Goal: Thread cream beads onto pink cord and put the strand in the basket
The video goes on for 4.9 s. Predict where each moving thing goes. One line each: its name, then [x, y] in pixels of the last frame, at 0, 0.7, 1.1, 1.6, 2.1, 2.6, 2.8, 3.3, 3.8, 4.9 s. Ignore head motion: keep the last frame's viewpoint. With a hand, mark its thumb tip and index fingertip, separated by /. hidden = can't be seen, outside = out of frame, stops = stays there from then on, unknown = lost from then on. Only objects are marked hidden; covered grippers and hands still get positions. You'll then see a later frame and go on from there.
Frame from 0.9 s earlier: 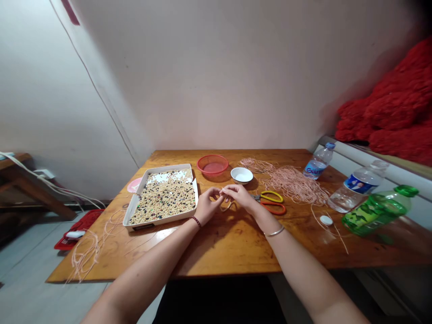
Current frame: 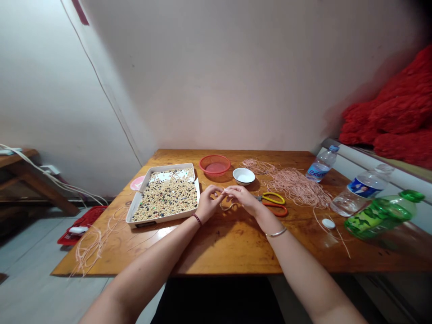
pink cord strand with cream beads: [227, 203] [227, 204] [227, 203] [227, 200] [228, 199] [229, 198] [229, 195] [231, 190] [232, 188] [233, 199]
left hand: [225, 193]/[223, 193] [226, 195]/[225, 194] [224, 194]/[224, 194] [217, 190]/[217, 192] [208, 185]/[209, 188] [205, 184]/[206, 186] [204, 183]/[205, 186] [202, 183]/[203, 186] [201, 183]/[202, 186] [215, 186]/[212, 189]
right hand: [224, 191]/[222, 195] [229, 186]/[227, 189] [230, 184]/[228, 188] [231, 182]/[230, 186] [234, 181]/[232, 184] [239, 178]/[237, 180] [241, 177]/[239, 179] [245, 175]/[243, 177] [247, 173]/[246, 175] [242, 175]/[243, 180]

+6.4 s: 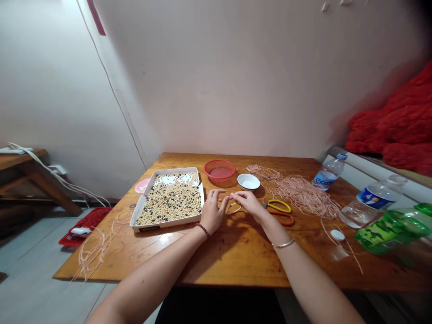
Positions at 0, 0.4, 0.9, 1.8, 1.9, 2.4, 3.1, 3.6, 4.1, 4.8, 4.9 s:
left hand: [227, 197]/[226, 193] [225, 197]/[227, 195] [230, 200]/[231, 201] [236, 201]/[234, 200] [236, 201]/[233, 198] [236, 203]/[235, 202] [233, 201]/[230, 203] [232, 201]/[228, 202] [231, 202]/[231, 199] stops

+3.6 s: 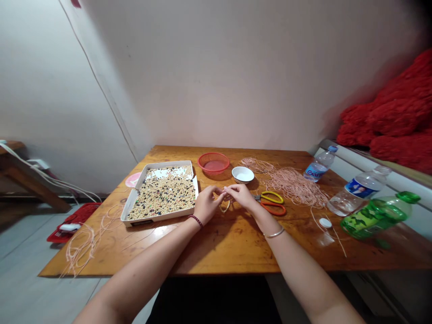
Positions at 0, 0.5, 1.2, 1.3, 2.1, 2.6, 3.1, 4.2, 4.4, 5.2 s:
pink cord strand with cream beads: [225, 203] [226, 203] [228, 205] [227, 205] [228, 203] [229, 200] [229, 200] [233, 194] [234, 193] [236, 192]
right hand: [222, 188]/[223, 194] [222, 187]/[223, 193] [223, 188]/[223, 192] [222, 188]/[222, 193] [221, 190]/[220, 195] [223, 187]/[222, 192] [225, 184]/[223, 190] [233, 177]/[232, 183] [235, 177]/[233, 182] [240, 175]/[236, 179]

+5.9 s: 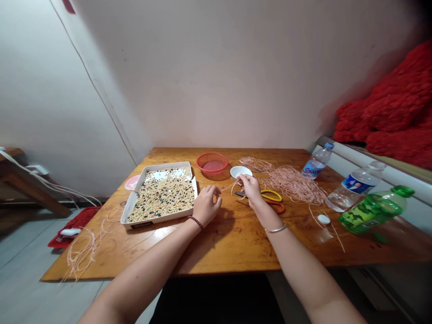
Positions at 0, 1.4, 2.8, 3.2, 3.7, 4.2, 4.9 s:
left hand: [218, 197]/[220, 195] [218, 197]/[220, 194] [228, 200]/[227, 203] [232, 205]/[235, 203] [231, 195]/[230, 204] [229, 195]/[227, 206] [230, 201]/[224, 209]
right hand: [239, 173]/[237, 178] [241, 173]/[238, 177] [238, 173]/[236, 179] [234, 176]/[232, 181] [234, 181]/[231, 184] [236, 174]/[233, 180] [229, 184]/[227, 187]

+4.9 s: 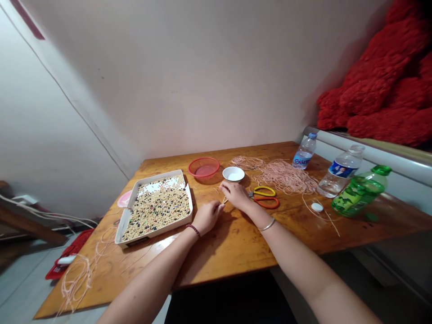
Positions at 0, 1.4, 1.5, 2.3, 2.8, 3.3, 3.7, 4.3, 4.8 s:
left hand: [224, 204]/[220, 214] [220, 202]/[219, 204] [219, 201]/[218, 203] [219, 201]/[220, 204] [215, 198]/[216, 205] [218, 194]/[221, 201] [220, 197]/[220, 199] [217, 195]/[216, 198] [220, 197]/[220, 203]
right hand: [221, 187]/[220, 191] [225, 181]/[229, 187] [227, 180]/[232, 187] [227, 178]/[226, 182] [219, 185]/[218, 190] [225, 180]/[224, 182] [225, 180]/[224, 182] [221, 185]/[221, 187] [216, 189]/[223, 200]

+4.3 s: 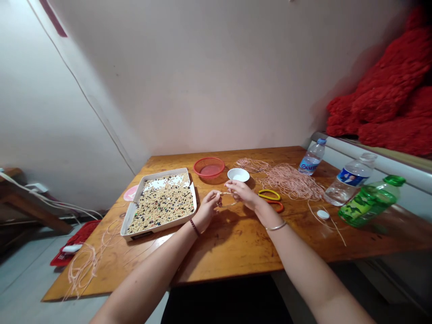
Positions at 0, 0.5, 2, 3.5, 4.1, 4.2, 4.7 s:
pink cord strand with cream beads: [228, 199] [226, 198] [225, 199] [223, 172] [205, 167] [203, 173] [203, 173]
left hand: [222, 194]/[221, 197] [226, 196]/[225, 203] [223, 194]/[223, 194] [215, 192]/[224, 202] [222, 199]/[227, 207] stops
right hand: [226, 185]/[226, 187] [221, 188]/[227, 200] [224, 186]/[226, 194] [224, 156]/[214, 162] [202, 149]/[203, 151] [200, 152]/[200, 153] unknown

